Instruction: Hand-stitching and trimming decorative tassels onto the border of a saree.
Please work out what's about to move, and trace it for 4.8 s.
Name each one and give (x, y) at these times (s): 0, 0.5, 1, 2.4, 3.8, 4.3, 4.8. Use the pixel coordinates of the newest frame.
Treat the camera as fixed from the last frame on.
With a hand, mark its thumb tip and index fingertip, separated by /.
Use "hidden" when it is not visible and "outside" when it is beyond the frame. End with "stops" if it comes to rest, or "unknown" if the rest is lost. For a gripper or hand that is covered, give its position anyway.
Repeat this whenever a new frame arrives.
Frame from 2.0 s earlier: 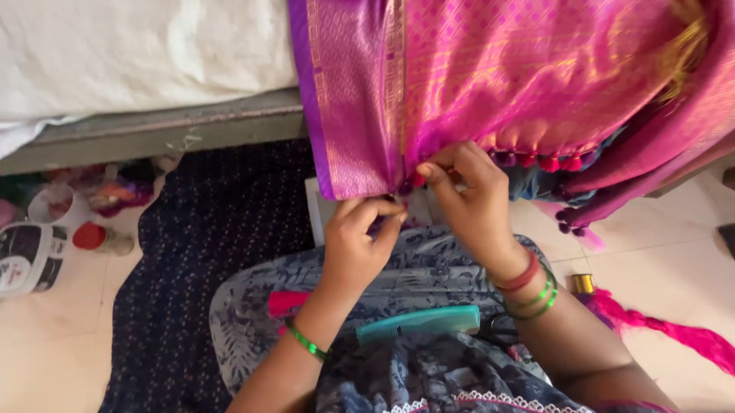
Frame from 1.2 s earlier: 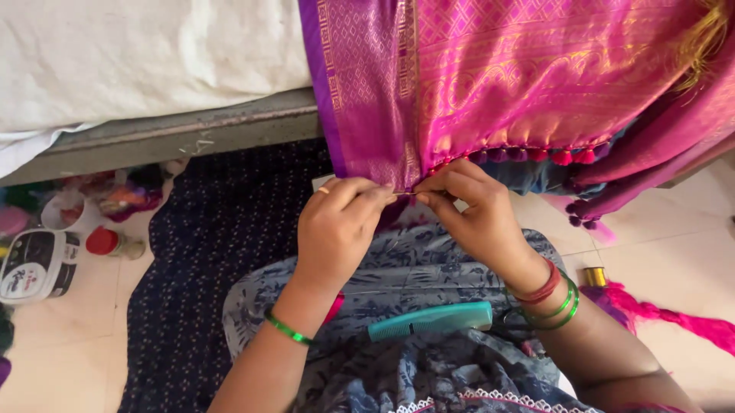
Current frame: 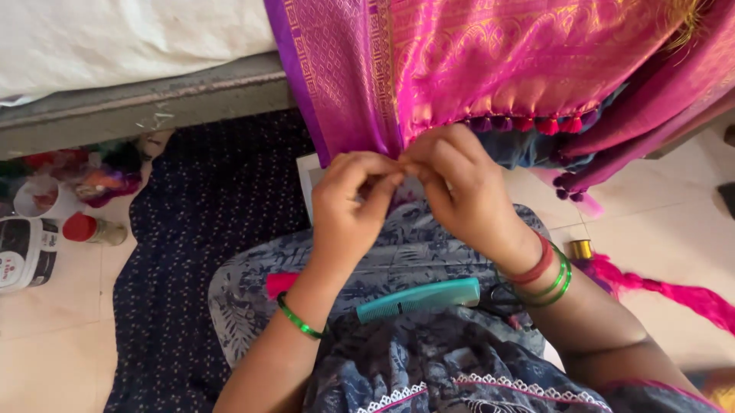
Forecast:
black-handled metal scissors: (491, 298) (491, 298) (491, 298) (505, 324) (510, 237) (526, 193) (507, 198)
purple silk thread bundle: (402, 195) (393, 195) (398, 197) (391, 176) (361, 162) (381, 188) (387, 184)
pink and gold silk saree: (494, 63) (498, 61) (495, 59) (523, 65) (510, 19) (518, 2) (522, 6)
thin gold thread strand: hidden hidden (398, 173) (383, 160) hidden hidden hidden
left hand: (396, 173)/(392, 171) (381, 172)/(375, 174) (392, 182)/(387, 182) (369, 168)/(364, 169) (364, 140)/(361, 129) (392, 139)/(397, 123) (380, 161)/(389, 158)
right hand: (419, 165)/(411, 154) (400, 176)/(388, 162) (420, 172)/(414, 166) (540, 357)/(510, 323) (530, 288)/(541, 273) (539, 257)/(567, 220) (527, 257)/(550, 220)

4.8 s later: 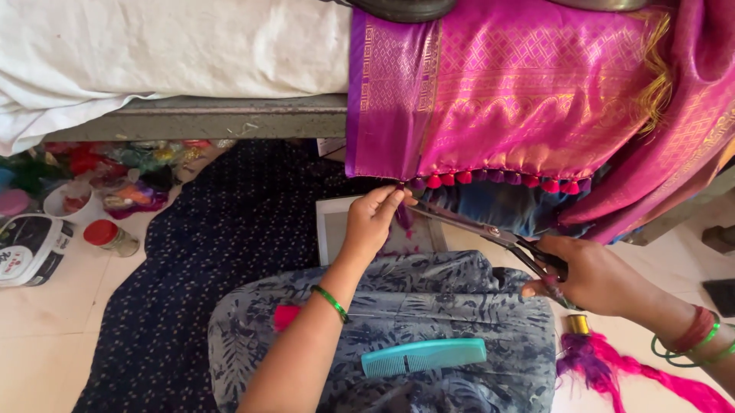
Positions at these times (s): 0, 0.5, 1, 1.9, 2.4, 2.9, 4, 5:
black-handled metal scissors: (505, 239) (488, 219) (467, 211) (466, 326) stops
purple silk thread bundle: (403, 215) (400, 209) (401, 218) (379, 224) (422, 221) (462, 238) (423, 241) hidden
pink and gold silk saree: (523, 92) (521, 88) (531, 90) (508, 100) (508, 100) (506, 108) (514, 109) (514, 109)
left hand: (400, 194)/(407, 194) (396, 199)/(407, 200) (402, 200)/(410, 200) (357, 202)/(369, 199) (393, 202)/(383, 176) (420, 190)/(424, 182) (401, 216)/(406, 213) (399, 216)/(407, 217)
right hand: (521, 289)/(542, 260) (500, 270)/(523, 237) (479, 264)/(504, 229) (472, 309)/(458, 297) (449, 210)/(452, 203) (469, 224)/(469, 219) (428, 224)/(419, 217) (431, 225)/(419, 221)

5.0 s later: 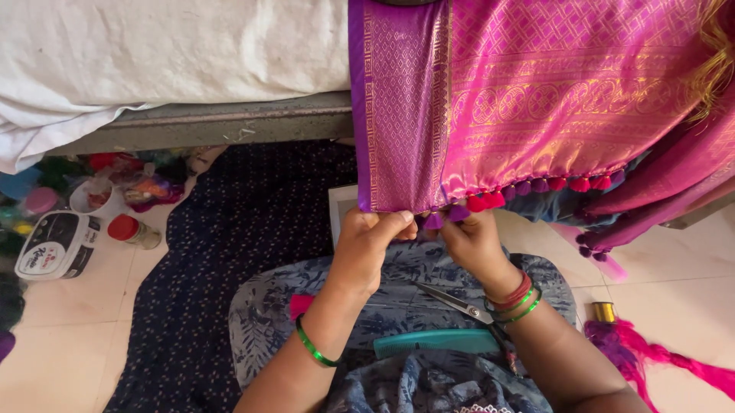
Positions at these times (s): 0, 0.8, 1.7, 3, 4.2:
purple silk thread bundle: hidden (404, 241) (400, 232) (417, 232) (416, 220)
pink and gold silk saree: (537, 89) (526, 96) (532, 90) (539, 87) (534, 72)
left hand: (405, 215)/(414, 215) (405, 185)/(408, 180) (397, 200)/(413, 211) (403, 216)/(407, 205) (404, 190)/(405, 181)
right hand: (442, 218)/(429, 215) (416, 230)/(398, 226) (426, 201)/(419, 194) (468, 244)/(459, 242) (431, 232)/(416, 251)

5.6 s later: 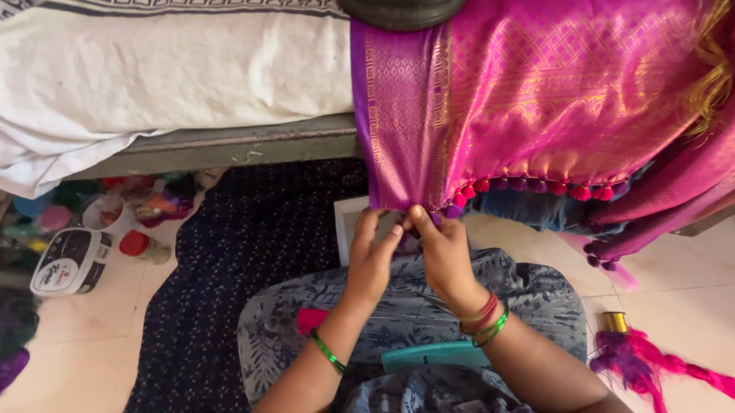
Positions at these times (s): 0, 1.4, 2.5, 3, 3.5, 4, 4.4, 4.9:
purple silk thread bundle: (405, 233) (408, 227) (404, 232) (404, 228) (423, 219) (410, 219) (408, 217) (415, 230)
left hand: (395, 226)/(394, 209) (398, 215)/(402, 208) (400, 218)/(404, 212) (400, 218)/(403, 212) (411, 210)/(418, 210) (397, 204)/(400, 206) (396, 202)/(399, 206) (412, 215)/(419, 220)
right hand: (414, 215)/(407, 213) (494, 220)/(476, 217) (671, 75)/(671, 70) (676, 53)/(671, 55) (430, 240)/(425, 230) (496, 249)/(497, 245) (544, 255)/(533, 262) (500, 225)/(497, 222)

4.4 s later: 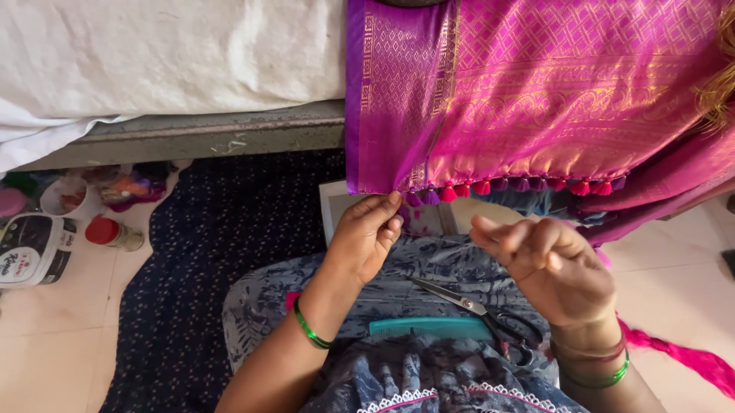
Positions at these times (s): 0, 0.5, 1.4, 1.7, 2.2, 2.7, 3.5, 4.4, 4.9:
purple silk thread bundle: (405, 212) (413, 227) (408, 224) (407, 223) (407, 213) (412, 210) (405, 225) (410, 238) (400, 230)
thin gold thread strand: hidden hidden (404, 266) (396, 258) (413, 254) hidden hidden (418, 251) hidden
left hand: (393, 196)/(396, 200) (410, 211)/(416, 216) (412, 214)/(425, 218) (400, 201)/(407, 211) (401, 192)/(406, 200) (400, 201)/(403, 214) (391, 220)/(402, 218) (400, 215)/(410, 213) (397, 219)/(399, 217)
right hand: (552, 260)/(540, 267) (506, 227)/(503, 223) (408, 279)/(380, 223) (439, 277)/(418, 237) (488, 284)/(477, 255) (459, 259)/(445, 218) (381, 214)/(358, 207) (398, 220)/(392, 200) (427, 233)/(411, 217)

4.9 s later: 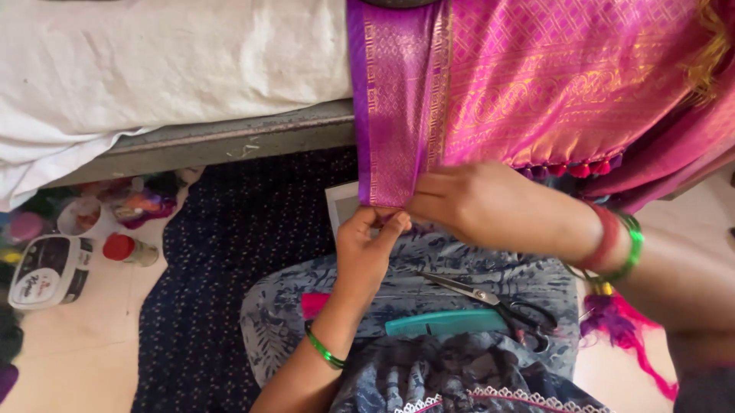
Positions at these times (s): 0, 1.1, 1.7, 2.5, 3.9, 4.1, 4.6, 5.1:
purple silk thread bundle: (407, 226) (414, 229) (407, 222) (399, 213) (401, 214) (407, 218) (399, 215) hidden
thin gold thread strand: hidden (429, 220) (420, 215) (409, 209) (399, 206) (404, 206) (397, 205) hidden
left hand: (403, 216)/(404, 214) (411, 217)/(412, 210) (393, 211)/(390, 206) (381, 198)/(386, 212) (389, 206)/(391, 201) (397, 207)/(393, 204) (384, 205)/(374, 201) (415, 222)/(410, 217)
right hand: (435, 226)/(418, 211) (471, 238)/(446, 230) (387, 201)/(382, 195) (419, 203)/(422, 207) (413, 206)/(416, 208) (412, 206)/(415, 205) (411, 207)/(415, 206) (423, 214)/(420, 206)

